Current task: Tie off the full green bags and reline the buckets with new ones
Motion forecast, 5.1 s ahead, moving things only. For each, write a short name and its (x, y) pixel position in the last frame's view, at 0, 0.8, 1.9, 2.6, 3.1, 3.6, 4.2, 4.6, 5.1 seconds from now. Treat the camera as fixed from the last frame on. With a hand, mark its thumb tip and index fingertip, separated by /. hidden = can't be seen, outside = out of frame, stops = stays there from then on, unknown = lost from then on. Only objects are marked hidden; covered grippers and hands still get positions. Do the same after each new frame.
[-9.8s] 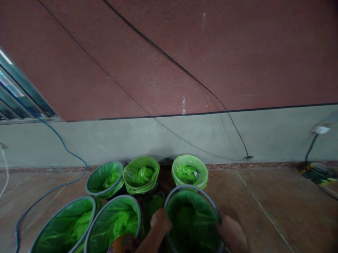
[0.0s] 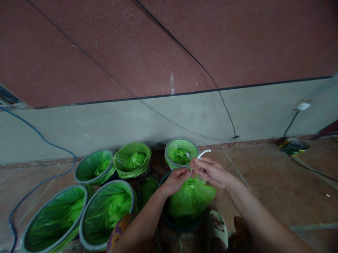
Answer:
filled green drawstring bag: (190, 199) (194, 203) (189, 199) (187, 196) (185, 197) stops
left hand: (192, 172)/(195, 178) (200, 191)/(200, 198) (182, 175)/(189, 173) (185, 174)/(188, 173) (181, 171)/(184, 172) (172, 173)/(174, 178) (184, 168)/(183, 176) (189, 173)/(188, 180) (185, 169)/(184, 173)
right hand: (194, 159)/(192, 168) (200, 144)/(192, 146) (183, 175)/(181, 174) (186, 171)/(188, 174) (198, 157)/(199, 158) (195, 175)/(196, 176) (193, 166)/(193, 175) (189, 157)/(182, 163) (186, 175)/(190, 181)

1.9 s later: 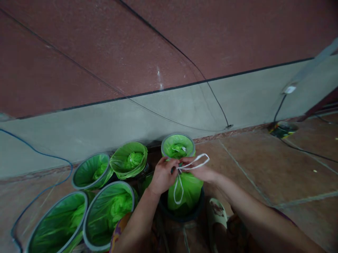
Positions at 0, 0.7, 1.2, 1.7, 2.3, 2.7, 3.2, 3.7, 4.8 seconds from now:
left hand: (177, 169)/(183, 166) (180, 168)/(183, 166) (176, 166)/(178, 166) (168, 168)/(170, 173) (178, 162)/(178, 170) (183, 166)/(183, 173) (179, 163)/(179, 167) (179, 169)/(180, 168) (179, 168)/(178, 171)
right hand: (178, 169)/(176, 168) (180, 165)/(182, 168) (190, 150)/(192, 151) (190, 167)/(192, 169) (185, 159)/(187, 168) (181, 151)/(176, 158) (180, 169)/(185, 174) (182, 166)/(186, 172) (184, 169)/(186, 172)

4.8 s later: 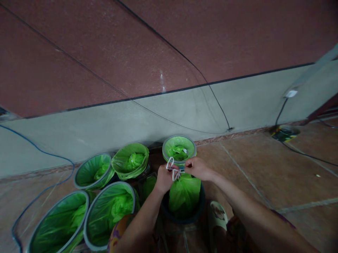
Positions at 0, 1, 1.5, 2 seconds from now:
filled green drawstring bag: (185, 194) (180, 195) (181, 187) (169, 204)
right hand: (186, 171)/(187, 174) (183, 179)/(180, 181) (182, 168)/(180, 149) (169, 189)/(167, 187)

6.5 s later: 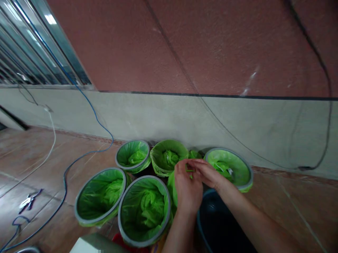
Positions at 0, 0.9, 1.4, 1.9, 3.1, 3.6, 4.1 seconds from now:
empty green bin liner: (174, 184) (242, 208) outside hidden outside hidden outside
left hand: (197, 172)/(193, 160) (204, 172)/(200, 169) (201, 180)/(193, 173) unknown
right hand: (189, 162)/(184, 164) (291, 192)/(273, 188) unknown

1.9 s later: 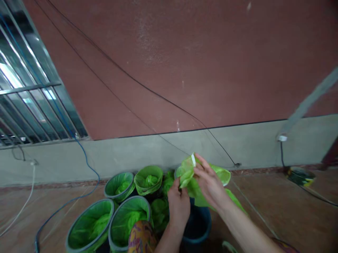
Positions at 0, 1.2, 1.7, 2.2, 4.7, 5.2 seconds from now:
empty green bin liner: (194, 181) (204, 193) (211, 166) (196, 196) (209, 243) (176, 241)
left hand: (185, 185)/(187, 178) (169, 194)/(167, 183) (149, 172)/(149, 164) (154, 182)/(153, 180) (194, 221)/(191, 220) (147, 222)/(145, 215)
right hand: (194, 167)/(195, 153) (235, 177)/(228, 177) unknown

